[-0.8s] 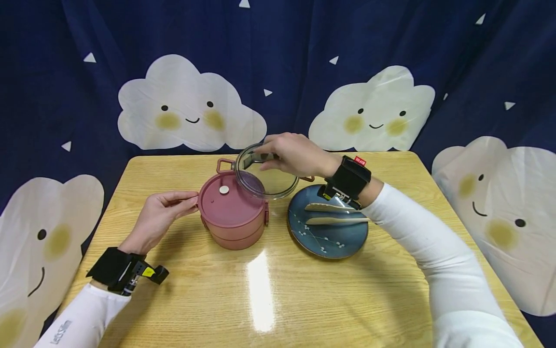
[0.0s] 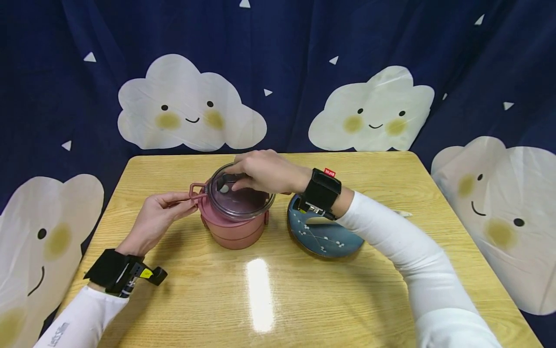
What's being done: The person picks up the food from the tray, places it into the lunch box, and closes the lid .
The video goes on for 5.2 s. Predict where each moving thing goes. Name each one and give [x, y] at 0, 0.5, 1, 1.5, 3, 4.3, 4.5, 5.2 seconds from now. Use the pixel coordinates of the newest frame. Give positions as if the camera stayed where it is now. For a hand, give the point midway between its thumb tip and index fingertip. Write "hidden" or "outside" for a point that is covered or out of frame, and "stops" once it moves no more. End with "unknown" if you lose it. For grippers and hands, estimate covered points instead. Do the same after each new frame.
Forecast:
right hand: [230, 184] [220, 189] [218, 190] [247, 182] [267, 200] [274, 188] [271, 190] [264, 194]

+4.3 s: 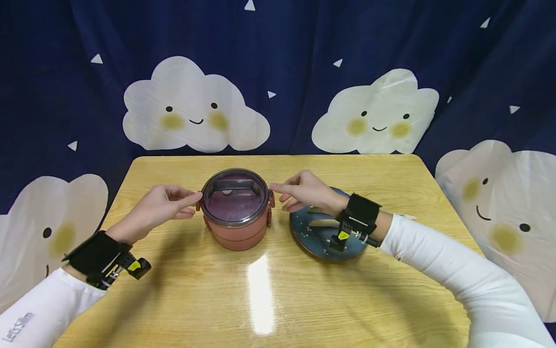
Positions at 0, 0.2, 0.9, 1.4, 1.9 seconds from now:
right hand: [277, 190] [274, 192] [267, 196] stops

